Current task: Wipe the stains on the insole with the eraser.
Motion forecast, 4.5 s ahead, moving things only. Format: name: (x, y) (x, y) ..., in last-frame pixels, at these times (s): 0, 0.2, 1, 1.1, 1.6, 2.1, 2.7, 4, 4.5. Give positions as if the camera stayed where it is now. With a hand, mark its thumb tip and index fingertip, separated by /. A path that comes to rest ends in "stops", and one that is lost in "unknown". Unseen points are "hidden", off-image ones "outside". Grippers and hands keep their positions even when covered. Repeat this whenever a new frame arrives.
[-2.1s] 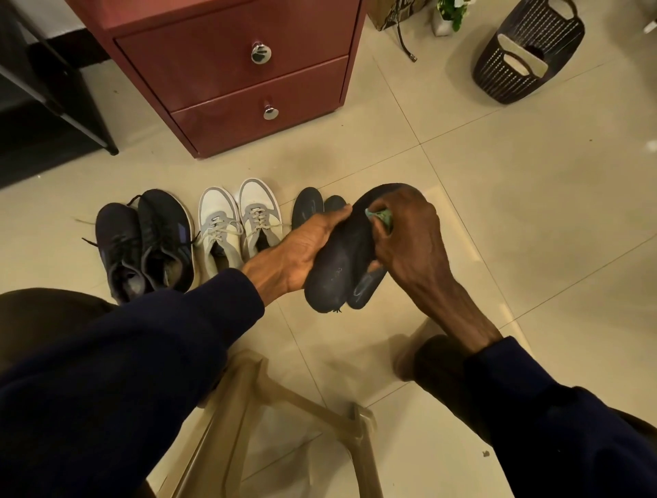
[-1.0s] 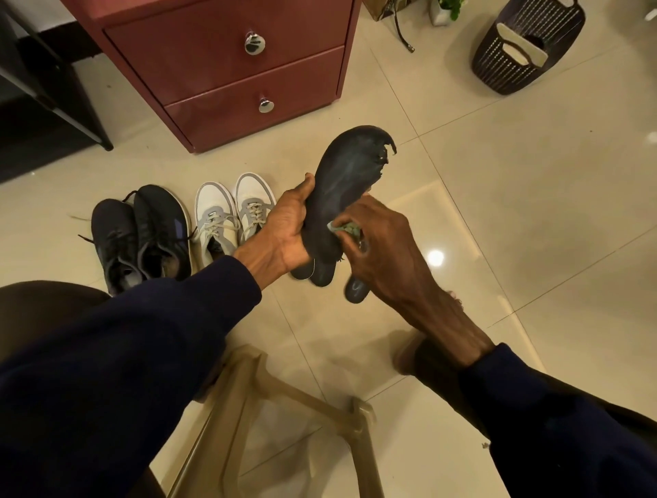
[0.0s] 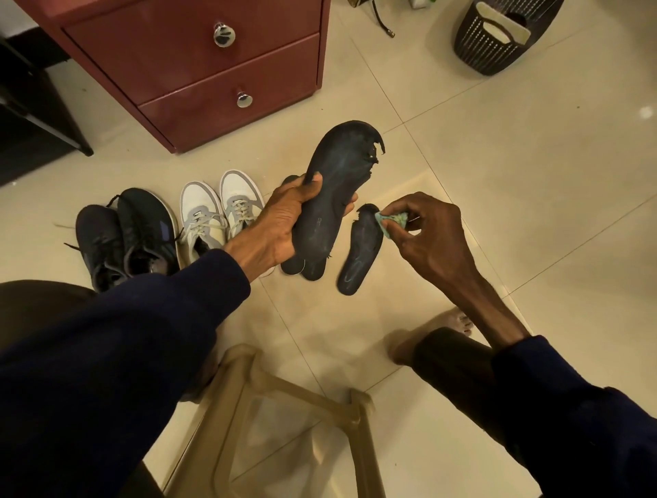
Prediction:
torn black insole: (332, 189) (333, 201) (347, 245) (346, 243) (359, 248) (349, 241) (353, 237) stops
torn black insole: (361, 249) (361, 249) (361, 249) (361, 249) (361, 249) (361, 249) (380, 248) (386, 219) (323, 278)
small blue-green eraser: (391, 220) (408, 244) (403, 266) (395, 270) (395, 278) (396, 279) (401, 280) (400, 285) (343, 439)
left hand: (325, 180)/(335, 184) (326, 201)/(326, 199) (340, 251)/(342, 239) (340, 249)/(341, 238) (352, 260)/(351, 246) (341, 255)/(339, 238) (381, 272)/(369, 256) (364, 244)/(417, 267) (259, 357)/(347, 365)
right hand: (386, 225)/(388, 217) (400, 248)/(402, 241) (396, 265)/(398, 265) (389, 268)/(391, 268) (389, 275)/(392, 275) (391, 275)/(394, 274) (396, 275)/(399, 275) (386, 294)/(397, 274) (338, 440)/(336, 433)

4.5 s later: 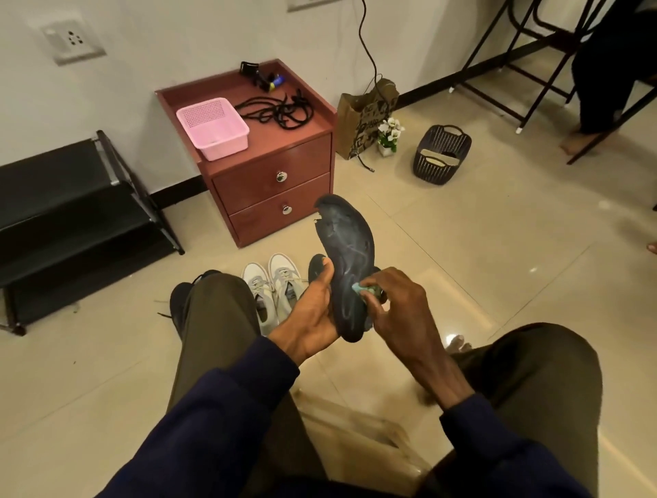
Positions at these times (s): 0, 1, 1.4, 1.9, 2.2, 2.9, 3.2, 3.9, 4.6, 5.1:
torn black insole: (349, 263) (345, 289) (352, 275) (352, 270) (355, 271) (361, 277) (362, 280) (362, 280) (361, 281) (367, 286)
small blue-green eraser: (366, 291) (358, 308) (363, 296) (339, 329) (346, 324) (359, 317) (369, 305) (369, 310) (373, 304) (361, 315)
left hand: (329, 260)/(365, 270) (340, 286)/(365, 296) (346, 280)/(366, 289) (345, 279)/(364, 289) (345, 279)/(364, 288) (351, 281)/(369, 291) (351, 284)/(371, 292) (347, 283)/(367, 290) (348, 284)/(373, 290) (360, 290)/(378, 299)
right hand: (365, 295)/(363, 285) (356, 312)/(353, 302) (361, 299)/(359, 291) (339, 327)/(334, 320) (342, 330)/(336, 322) (350, 324)/(345, 320) (364, 310)/(362, 304) (360, 323)/(356, 317) (370, 307)/(370, 301) (357, 317)/(355, 310)

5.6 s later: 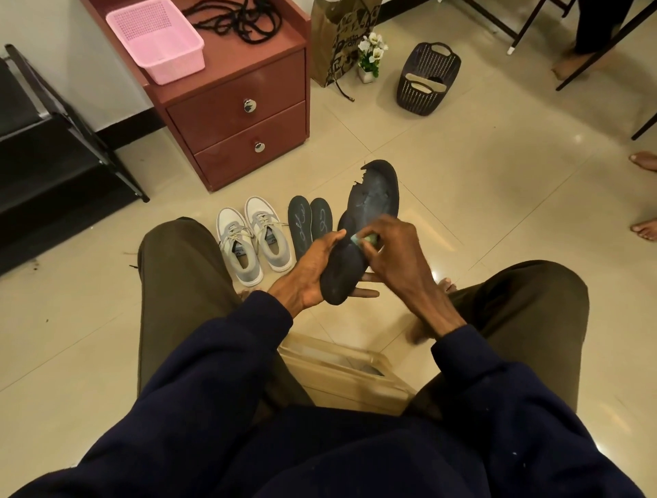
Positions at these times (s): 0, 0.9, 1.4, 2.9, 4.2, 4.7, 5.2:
torn black insole: (361, 228) (357, 242) (353, 227) (341, 222) (331, 210) (353, 220) (356, 224)
small blue-green eraser: (364, 239) (375, 243) (344, 267) (349, 255) (339, 265) (371, 234) (357, 251)
left hand: (349, 235)/(372, 246) (348, 238)/(371, 248) (339, 228)/(359, 236) (329, 219)/(354, 225) (315, 213)/(348, 218) (341, 225)/(366, 229) (339, 228)/(365, 233)
right hand: (361, 245)/(359, 237) (361, 251)/(359, 246) (342, 272)/(335, 266) (350, 255)/(348, 248) (337, 271)/(333, 265) (365, 243)/(366, 232) (353, 257)/(349, 248)

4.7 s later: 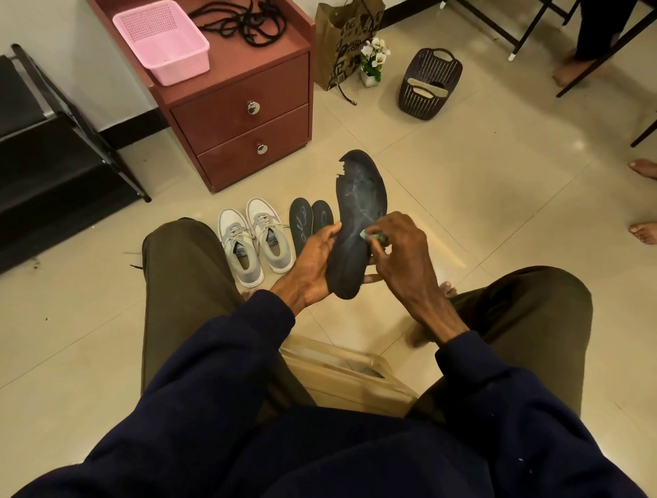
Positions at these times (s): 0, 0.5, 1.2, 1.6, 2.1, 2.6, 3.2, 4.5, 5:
torn black insole: (356, 223) (359, 226) (363, 242) (360, 251) (357, 261) (357, 265) (357, 260) (359, 242) (362, 247)
small blue-green eraser: (374, 236) (360, 253) (378, 239) (374, 242) (375, 248) (357, 257) (373, 243) (385, 242) (366, 253)
left hand: (344, 228)/(369, 232) (342, 230)/(368, 236) (356, 239)/(376, 249) (357, 241)/(374, 255) (356, 248)/(371, 259) (356, 246)/(368, 257) (356, 247)/(371, 256) (346, 230)/(363, 240) (356, 238)/(371, 249)
right hand: (367, 245)/(369, 235) (356, 259)/(352, 250) (373, 246)/(373, 237) (373, 249)/(372, 239) (371, 252)/(368, 243) (348, 262)/(346, 254) (370, 247)/(367, 239) (375, 250)/(379, 239) (358, 257)/(357, 251)

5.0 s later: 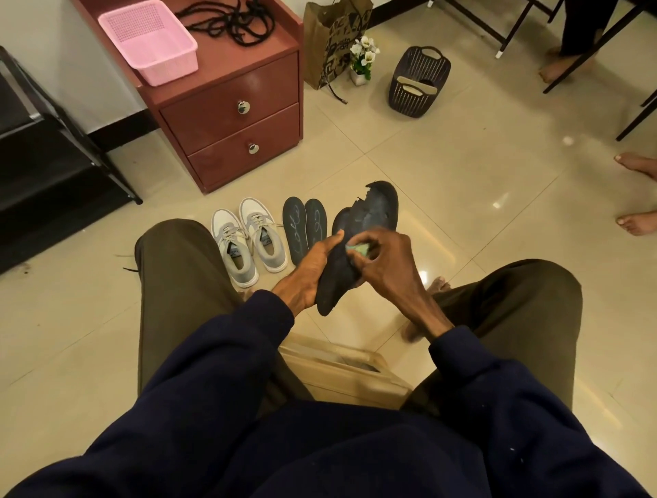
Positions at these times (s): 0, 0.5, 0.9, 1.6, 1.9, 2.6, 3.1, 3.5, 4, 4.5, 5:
torn black insole: (354, 242) (352, 255) (352, 257) (349, 238) (343, 245) (348, 242) (343, 228) (339, 222) (337, 222) (338, 221) (326, 221)
small blue-green eraser: (358, 249) (362, 248) (367, 243) (341, 257) (351, 251) (372, 237) (327, 272) (322, 273) (331, 272) (333, 274) (332, 279)
left hand: (348, 234)/(364, 245) (352, 239)/(362, 251) (353, 240)/(366, 255) (342, 236)/(359, 246) (341, 234)/(359, 243) (336, 230)/(355, 239) (329, 222)/(344, 233) (324, 217)/(347, 224) (321, 218)/(347, 223) (322, 219)/(347, 226) (310, 216)/(341, 220)
right hand: (350, 252)/(350, 247) (356, 248)/(356, 245) (361, 243)/(361, 240) (338, 254)/(337, 248) (345, 255)/(342, 246) (361, 247)/(364, 237) (321, 277)/(319, 268) (316, 279)/(314, 269) (329, 273)/(326, 265) (327, 281)/(325, 275) (326, 281)/(324, 274)

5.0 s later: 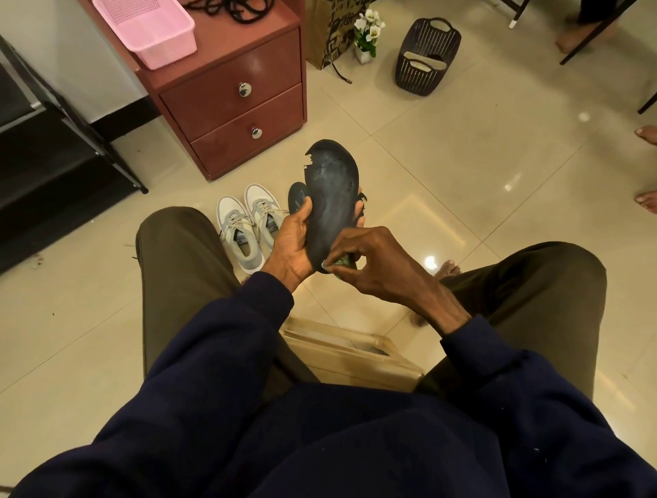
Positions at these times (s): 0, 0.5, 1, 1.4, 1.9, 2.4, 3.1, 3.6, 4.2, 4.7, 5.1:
torn black insole: (332, 203) (332, 201) (352, 206) (358, 215) (354, 240) (354, 249) (355, 254) (357, 251) (353, 251) (353, 242) (353, 235)
small blue-green eraser: (340, 262) (340, 243) (361, 225) (362, 226) (386, 213) (394, 212) (383, 213) (388, 215) (364, 235) (361, 239) (364, 243)
left hand: (316, 198)/(348, 203) (319, 194)/(353, 201) (346, 204)/(367, 211) (351, 217)/(370, 223) (355, 211)/(377, 223) (353, 208)/(386, 232) (357, 220)/(378, 232) (354, 221)/(376, 232) (352, 219)/(376, 229) (347, 211)/(370, 220) (344, 210)/(365, 219)
right hand: (334, 264)/(331, 258) (335, 246)/(334, 238) (360, 229)/(363, 218) (364, 231)/(365, 217) (381, 222)/(383, 210) (385, 224)/(389, 209) (377, 221)/(379, 210) (379, 225)/(381, 216) (358, 238)/(358, 232) (356, 247)/(355, 240) (358, 249)/(357, 242)

